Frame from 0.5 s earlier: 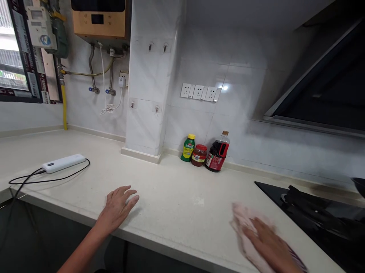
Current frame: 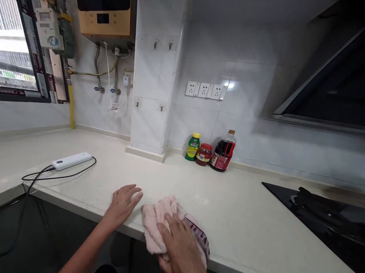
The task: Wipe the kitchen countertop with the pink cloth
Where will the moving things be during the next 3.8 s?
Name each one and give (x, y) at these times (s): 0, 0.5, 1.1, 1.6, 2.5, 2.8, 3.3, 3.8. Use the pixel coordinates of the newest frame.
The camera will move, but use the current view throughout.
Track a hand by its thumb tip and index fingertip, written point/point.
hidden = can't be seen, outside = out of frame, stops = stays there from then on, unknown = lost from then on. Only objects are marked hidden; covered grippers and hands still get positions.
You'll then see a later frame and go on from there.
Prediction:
pink cloth: (170, 226) (178, 247) (180, 220) (141, 216) (310, 261) (218, 215) (163, 226) (163, 223)
left hand: (140, 194)/(141, 192) (140, 195)/(142, 192) (141, 197)/(143, 193) (137, 190)/(140, 190) (141, 197)/(141, 193) (142, 197)/(142, 193) (141, 196)/(142, 192) (146, 204)/(151, 195)
right hand: (157, 264)/(156, 227) (185, 239)/(184, 224) (177, 242)/(180, 216) (127, 243)/(128, 219) (306, 256)/(298, 249) (206, 216)/(209, 204) (172, 229)/(167, 216) (178, 196)/(175, 189)

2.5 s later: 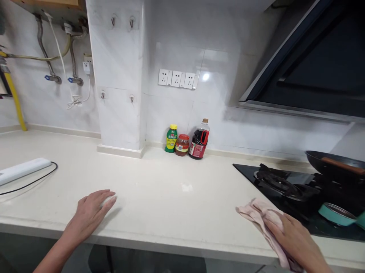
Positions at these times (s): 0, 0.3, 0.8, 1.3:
pink cloth: (267, 226) (194, 203) (135, 228) (135, 226)
left hand: (112, 201)/(115, 196) (113, 201)/(115, 196) (112, 200)/(114, 195) (108, 211)/(117, 199)
right hand: (263, 223)/(258, 218) (183, 207)/(186, 194) (144, 230)/(140, 217) (149, 194)/(149, 186)

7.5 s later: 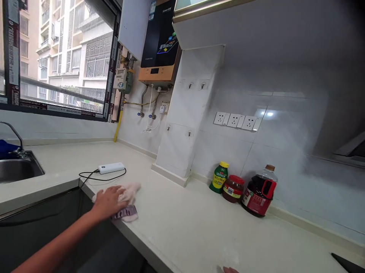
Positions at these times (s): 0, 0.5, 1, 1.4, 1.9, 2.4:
pink cloth: (121, 202) (158, 235) outside (172, 246) (235, 259) (291, 271)
left hand: (130, 201)/(127, 193) (163, 241)/(161, 225) outside/(228, 264) (177, 214)/(176, 205) stops

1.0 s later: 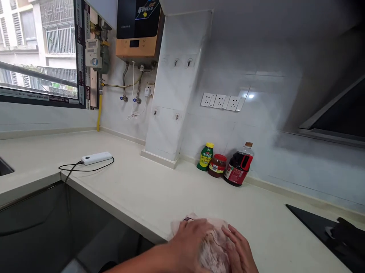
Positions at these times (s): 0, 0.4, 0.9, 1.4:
pink cloth: (209, 244) (164, 221) (218, 222) (258, 222)
left hand: (215, 271)/(212, 227) (167, 194)/(166, 186) stops
right hand: (227, 243)/(221, 230) (154, 245)/(159, 222) unknown

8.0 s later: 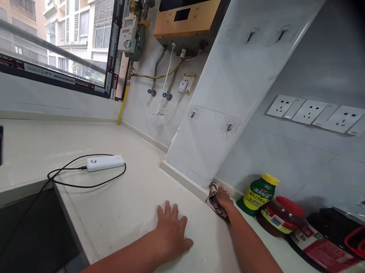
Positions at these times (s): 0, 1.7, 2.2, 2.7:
pink cloth: (216, 200) (148, 181) (195, 212) (211, 241)
left hand: (194, 241)/(185, 218) (186, 197)/(185, 185) (181, 236)/(181, 218) (120, 224)/(123, 202)
right hand: (212, 186)/(215, 185) (151, 184)/(151, 173) (197, 225)/(198, 212) (208, 244)/(204, 224)

